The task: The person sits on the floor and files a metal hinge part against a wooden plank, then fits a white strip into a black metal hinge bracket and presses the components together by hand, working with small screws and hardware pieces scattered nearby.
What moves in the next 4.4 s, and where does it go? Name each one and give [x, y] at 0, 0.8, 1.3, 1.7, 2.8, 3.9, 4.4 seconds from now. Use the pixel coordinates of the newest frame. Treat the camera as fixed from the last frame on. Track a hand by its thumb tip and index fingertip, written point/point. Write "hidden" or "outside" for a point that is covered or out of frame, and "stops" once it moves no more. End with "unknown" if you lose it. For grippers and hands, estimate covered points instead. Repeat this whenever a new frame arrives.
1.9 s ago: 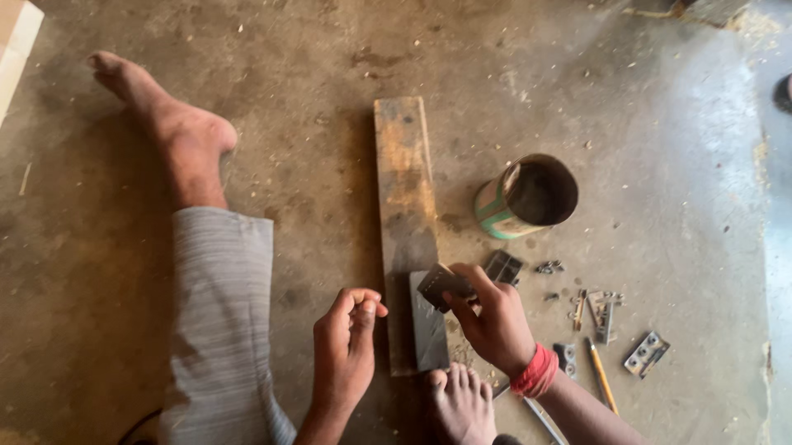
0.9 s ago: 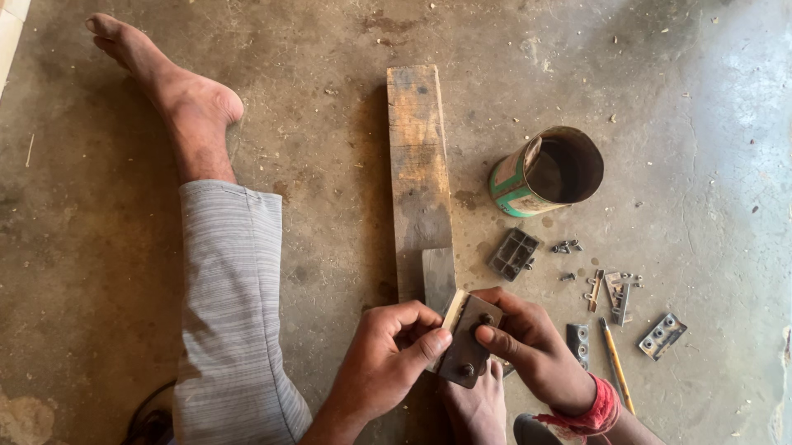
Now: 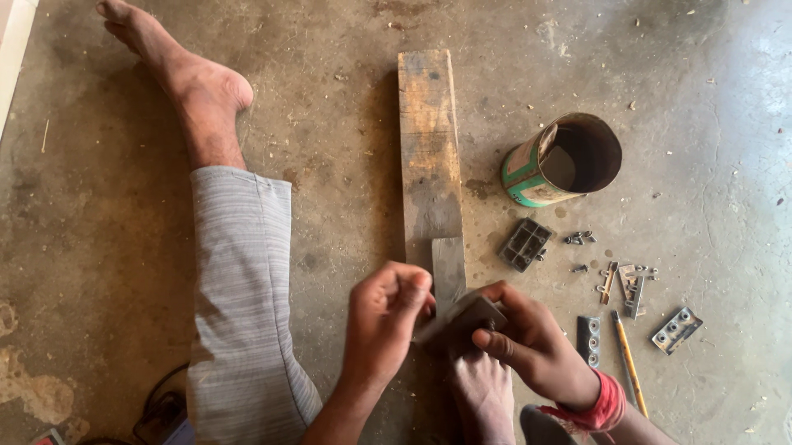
black metal blade holder with bright-edged blade: [460, 326] [491, 356] [469, 362] [467, 373] [456, 350] [455, 355] [449, 352]
left hand: [425, 277]/[431, 286] [529, 432]/[474, 271] [474, 405]/[466, 276] [469, 417]/[476, 293] [450, 418]/[470, 281] [466, 407]/[486, 291] [435, 409]/[479, 299]
right hand: [476, 337]/[464, 313] [499, 390]/[524, 369] [467, 401]/[462, 368] [455, 354]/[483, 282] [457, 423]/[428, 382] [460, 388]/[477, 274] [460, 390]/[477, 277]

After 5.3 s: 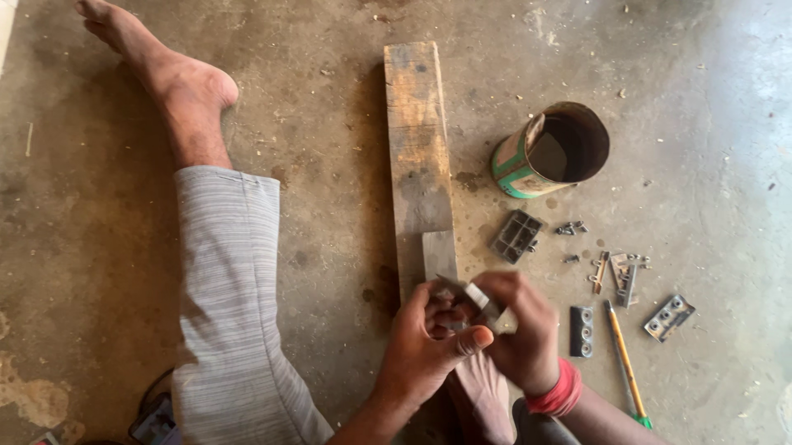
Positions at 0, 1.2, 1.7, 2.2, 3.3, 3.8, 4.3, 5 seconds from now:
black metal blade holder with bright-edged blade: [475, 303] [463, 263] [463, 262] [461, 276] [462, 283] [459, 284] [463, 285] [461, 226]
left hand: [476, 338]/[459, 288] [462, 296]/[454, 273] [461, 292]/[455, 274] [462, 311]/[455, 287] [456, 318]/[455, 291] [458, 319]/[453, 291] [463, 320]/[457, 295] [456, 262]/[454, 240]
right hand: [470, 313]/[480, 284] [456, 264]/[460, 264] [457, 257]/[461, 252] [452, 272]/[461, 272] [454, 271]/[464, 249] [454, 276]/[462, 250] [457, 275]/[465, 248] [455, 212]/[470, 186]

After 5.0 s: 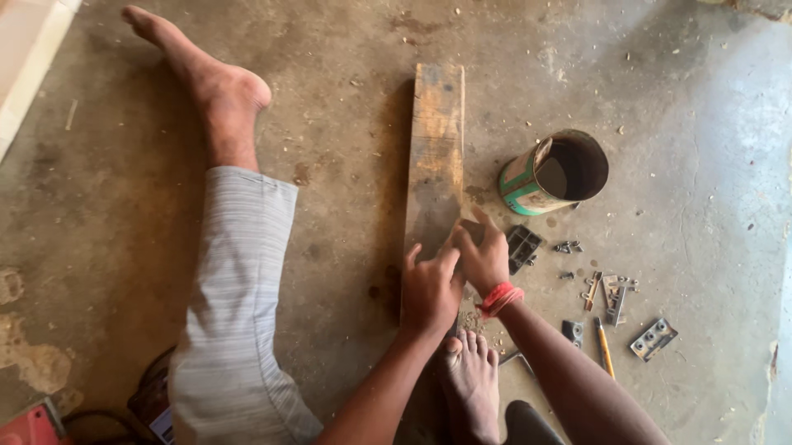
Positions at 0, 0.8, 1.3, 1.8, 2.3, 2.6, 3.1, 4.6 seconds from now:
black metal blade holder with bright-edged blade: [463, 240] [457, 301] [456, 302] [458, 303] [455, 302] [462, 247] [466, 236] [466, 238]
left hand: [456, 274]/[456, 253] [452, 333]/[447, 303] [453, 338]/[448, 307] [454, 337]/[449, 305] [451, 334]/[446, 300] [455, 281]/[451, 265] [459, 268]/[454, 247] [459, 272]/[454, 253]
right hand: [458, 226]/[474, 203] [451, 289]/[465, 265] [449, 290]/[458, 270] [454, 289]/[467, 270] [451, 290]/[460, 273] [458, 233]/[465, 227] [459, 222]/[463, 214] [460, 222]/[463, 213]

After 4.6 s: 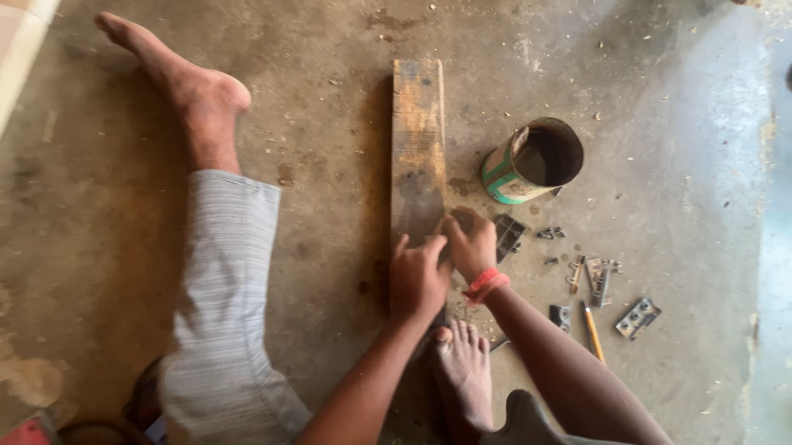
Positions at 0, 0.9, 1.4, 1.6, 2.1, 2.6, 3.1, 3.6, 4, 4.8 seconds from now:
black metal blade holder with bright-edged blade: [454, 230] [452, 253] [453, 255] [455, 245] [453, 238] [457, 235] [452, 231] [453, 224] [450, 261] [449, 266]
left hand: [449, 264]/[443, 245] [445, 287]/[441, 263] [447, 285]/[444, 265] [446, 281]/[441, 259] [445, 269]/[442, 247] [449, 263]/[445, 245] [447, 267]/[441, 246] [445, 258]/[441, 239] [445, 292]/[441, 265] [446, 299]/[441, 276]
right hand: [447, 214]/[450, 205] [445, 238]/[448, 231] [446, 243]/[448, 238] [447, 231]/[450, 224] [446, 223]/[449, 214] [447, 217]/[451, 209] [445, 216]/[449, 209] [445, 212]/[448, 206] [442, 243]/[447, 234] [439, 254]/[443, 243]

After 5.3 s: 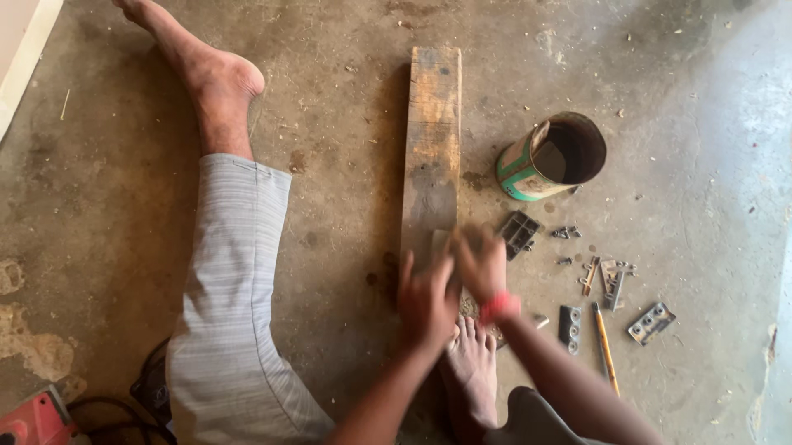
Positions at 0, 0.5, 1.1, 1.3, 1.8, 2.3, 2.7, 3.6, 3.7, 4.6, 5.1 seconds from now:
black metal blade holder with bright-edged blade: [463, 246] [464, 240] [456, 274] [457, 259] [458, 272] [458, 278] [455, 288] [463, 226] [455, 279] [464, 231] [465, 222]
left hand: [455, 278]/[449, 254] [457, 272]/[452, 248] [454, 312]/[449, 280] [454, 299]/[448, 266] [453, 311]/[449, 281] [455, 312]/[450, 285] [452, 316]/[446, 289] [457, 261]/[449, 241] [453, 310]/[446, 285] [456, 268]/[452, 245] [457, 256]/[451, 236]
right hand: [453, 235]/[454, 226] [454, 224]/[456, 216] [446, 261]/[446, 256] [450, 249]/[449, 243] [450, 261]/[450, 254] [450, 267]/[452, 256] [445, 270]/[446, 261] [455, 212]/[457, 209] [447, 261]/[445, 258] [459, 218]/[463, 213] [455, 209]/[458, 206]

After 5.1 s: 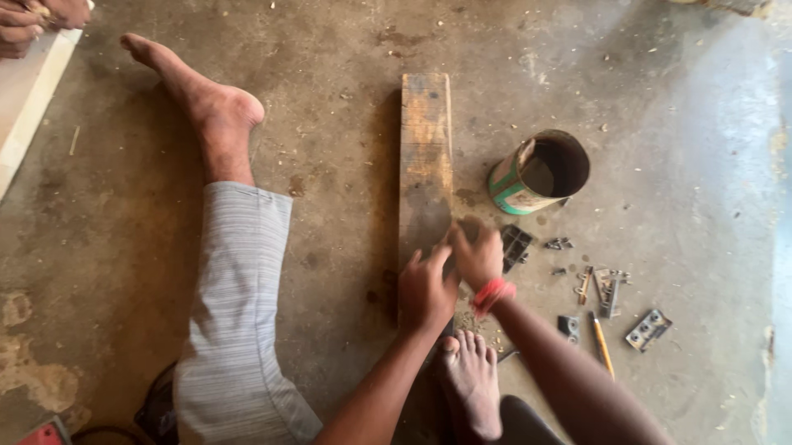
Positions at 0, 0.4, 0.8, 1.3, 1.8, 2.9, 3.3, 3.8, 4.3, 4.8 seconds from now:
black metal blade holder with bright-edged blade: [462, 237] [458, 268] [458, 291] stops
left hand: [456, 271]/[449, 252] [452, 299]/[445, 273] [452, 332]/[445, 303] [452, 330]/[446, 301] [455, 308]/[446, 284] [459, 318]/[451, 291] [461, 327]/[448, 293] [245, 53]/[202, 33] [211, 12]/[179, 8] [199, 17]/[180, 25]
right hand: [452, 225]/[454, 221] [448, 250]/[455, 244] [448, 282]/[456, 269] [448, 285]/[455, 272] [447, 282]/[457, 267] stops

